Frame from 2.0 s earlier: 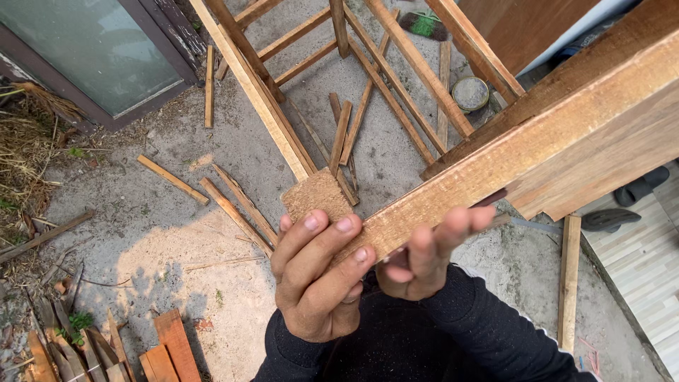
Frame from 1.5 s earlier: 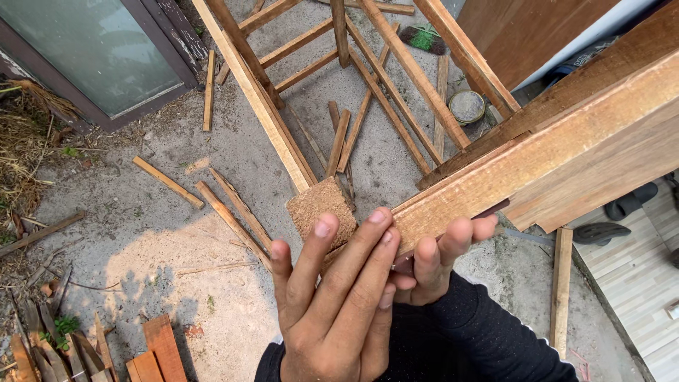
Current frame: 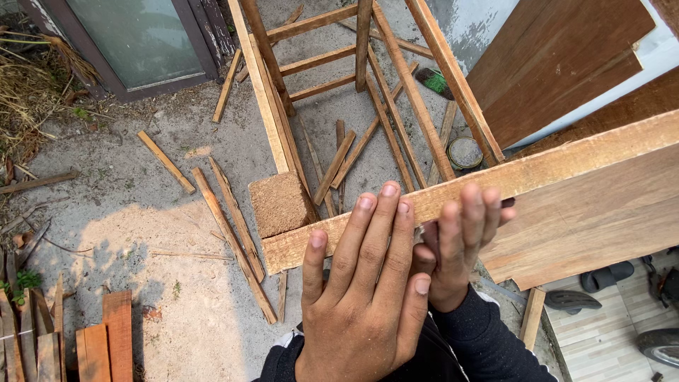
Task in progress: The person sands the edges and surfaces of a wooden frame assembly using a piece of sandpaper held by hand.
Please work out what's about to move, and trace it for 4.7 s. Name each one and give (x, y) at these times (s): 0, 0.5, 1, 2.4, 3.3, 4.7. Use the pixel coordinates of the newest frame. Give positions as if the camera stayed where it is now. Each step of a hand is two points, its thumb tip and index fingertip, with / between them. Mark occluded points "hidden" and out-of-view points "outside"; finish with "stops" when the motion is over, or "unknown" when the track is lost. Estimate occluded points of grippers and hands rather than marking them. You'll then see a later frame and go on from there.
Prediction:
maroon sandpaper piece: (505, 203) (443, 221) (451, 220) (481, 225) (585, 178) (569, 179)
left hand: (420, 274)/(402, 209) (420, 260)/(401, 204) (437, 257)/(420, 203) (469, 248)/(463, 204) (499, 232)/(488, 187) (548, 218)/(544, 168)
right hand: (431, 243)/(459, 202) (436, 248)/(446, 197) (465, 236)/(474, 184) (488, 245)/(506, 196) (489, 219)/(546, 189) (561, 193)/(611, 161)

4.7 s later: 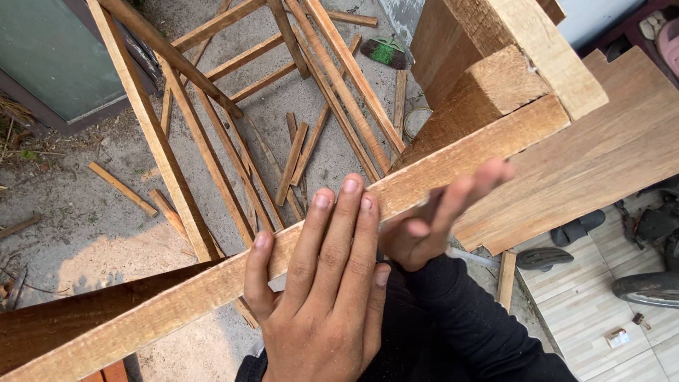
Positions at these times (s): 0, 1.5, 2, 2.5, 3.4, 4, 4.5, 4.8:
maroon sandpaper piece: (433, 197) (450, 156) (455, 183) (464, 181) (430, 209) (419, 228) (435, 225) (493, 185)
left hand: (382, 265)/(368, 208) (394, 274)/(379, 214) (403, 279)/(381, 216) (391, 271)/(377, 216) (387, 261)/(383, 216) (369, 275)/(360, 232) (369, 271)/(362, 229) (366, 280)/(345, 236)
right hand: (433, 211)/(467, 174) (426, 203)/(407, 155) (457, 201)/(464, 145) (459, 200)/(480, 149) (413, 217)/(447, 183) (416, 227)/(431, 202) (410, 223)/(435, 195) (441, 204)/(457, 164)

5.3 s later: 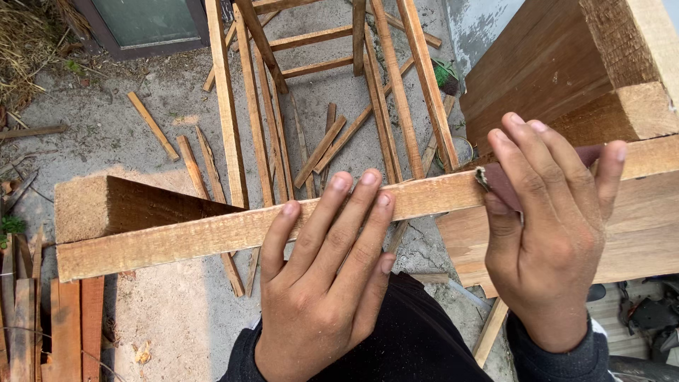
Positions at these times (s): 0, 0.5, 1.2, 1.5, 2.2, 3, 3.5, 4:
maroon sandpaper piece: (511, 183) (482, 209) (422, 252) (453, 243) (432, 257) (418, 254) (401, 252) (386, 248)
left hand: (392, 254)/(388, 203) (378, 253)/(376, 201) (365, 282)/(372, 243) (362, 272)/(360, 239) (364, 246)/(378, 221) (328, 268)/(351, 241) (327, 267)/(348, 238) (321, 287)/(338, 250)
right hand: (483, 186)/(484, 141) (475, 200)/(490, 171) (413, 238)/(433, 229) (445, 229)/(473, 218) (424, 243)/(433, 233) (402, 246)/(410, 232) (372, 267)/(375, 254) (359, 272)/(352, 263)

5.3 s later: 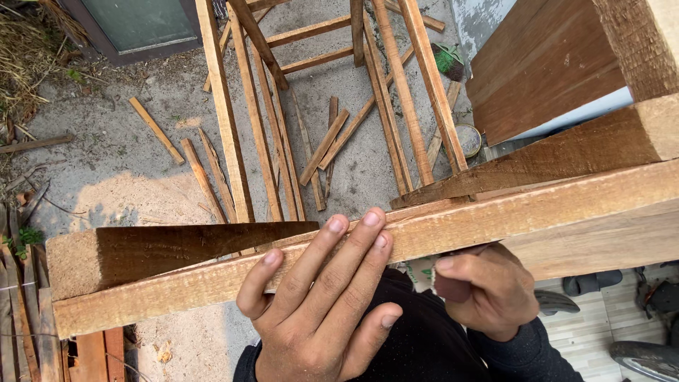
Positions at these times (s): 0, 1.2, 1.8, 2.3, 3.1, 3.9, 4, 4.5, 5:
maroon sandpaper piece: (450, 276) (517, 202) (498, 201) (482, 216) (416, 231) (396, 256) (391, 304) (363, 243) (380, 240)
left hand: (400, 305)/(384, 242) (366, 312)/(367, 272) (367, 305)/(375, 279) (393, 284)/(389, 229) (373, 272)/(376, 217) (359, 292)/(333, 231) (356, 293)/(335, 233) (330, 293)/(326, 240) (331, 299)/(327, 246)
right hand: (435, 271)/(455, 262) (431, 249)/(504, 178) (458, 249)/(484, 191) (441, 270)/(469, 189) (377, 274)/(399, 205) (380, 283)/(379, 216) (347, 305)/(363, 228) (365, 268)/(358, 234) (387, 252)/(375, 226)

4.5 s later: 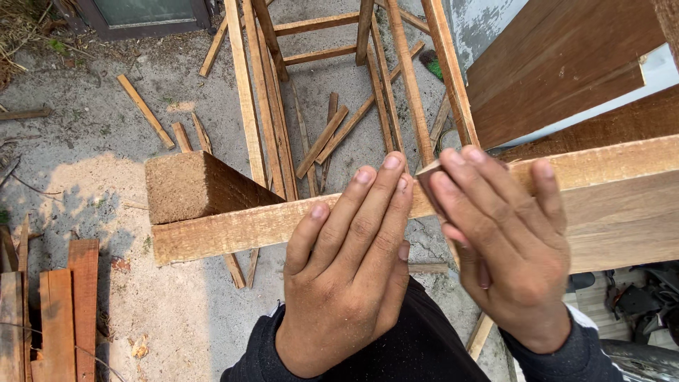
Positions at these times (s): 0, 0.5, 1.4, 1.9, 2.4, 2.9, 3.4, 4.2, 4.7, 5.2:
maroon sandpaper piece: (437, 191) (460, 185) (450, 180) (441, 189) (483, 208) (447, 216) (501, 213) (495, 213) (508, 215) (499, 203)
left hand: (401, 239)/(404, 186) (403, 243)/(409, 189) (400, 249)/(410, 202) (401, 248)/(407, 200) (410, 243)/(412, 200) (414, 236)/(424, 196) (405, 228)/(429, 194) (383, 251)/(364, 200) (372, 252)/(380, 215) (385, 254)/(395, 212)
right hand: (437, 215)/(434, 182) (466, 197)/(458, 171) (460, 202)/(454, 170) (443, 216)/(439, 179) (431, 230)/(475, 207) (432, 237)/(449, 222) (480, 222)/(515, 218) (476, 219)/(510, 221) (512, 217)/(538, 225) (457, 232)/(484, 221)

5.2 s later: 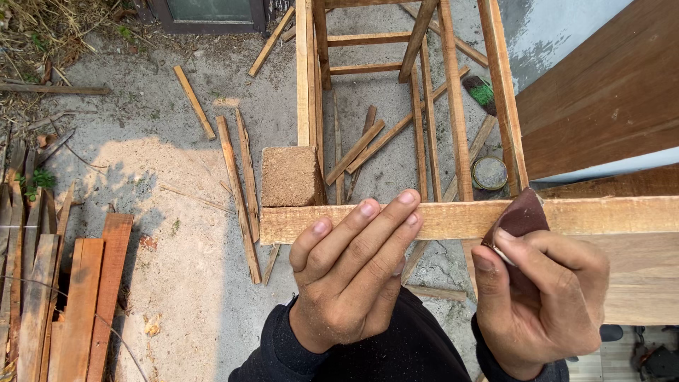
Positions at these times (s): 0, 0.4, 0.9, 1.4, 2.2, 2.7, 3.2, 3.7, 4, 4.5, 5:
maroon sandpaper piece: (518, 225) (453, 219) (414, 201) (423, 197) (371, 197) (390, 194) (355, 212) (378, 214) (376, 226) (368, 234) (352, 238)
left hand: (401, 257)/(416, 218) (399, 244)/(421, 212) (357, 244)/(369, 202) (353, 262)/(363, 213) (307, 239)/(326, 195) (281, 237)/(324, 186) (295, 239)/(329, 191) (301, 244)/(332, 205) (302, 251)/(333, 219) (276, 262)/(318, 230) (220, 267)/(292, 236)
right hand: (473, 247)/(501, 240) (427, 251)/(467, 210) (431, 243)/(410, 195) (426, 232)/(413, 190) (382, 251)/(358, 200) (402, 242)/(375, 191) (345, 239)/(341, 199) (386, 235)/(369, 189) (396, 248)/(374, 208) (377, 251)/(367, 213) (338, 275)/(337, 239)

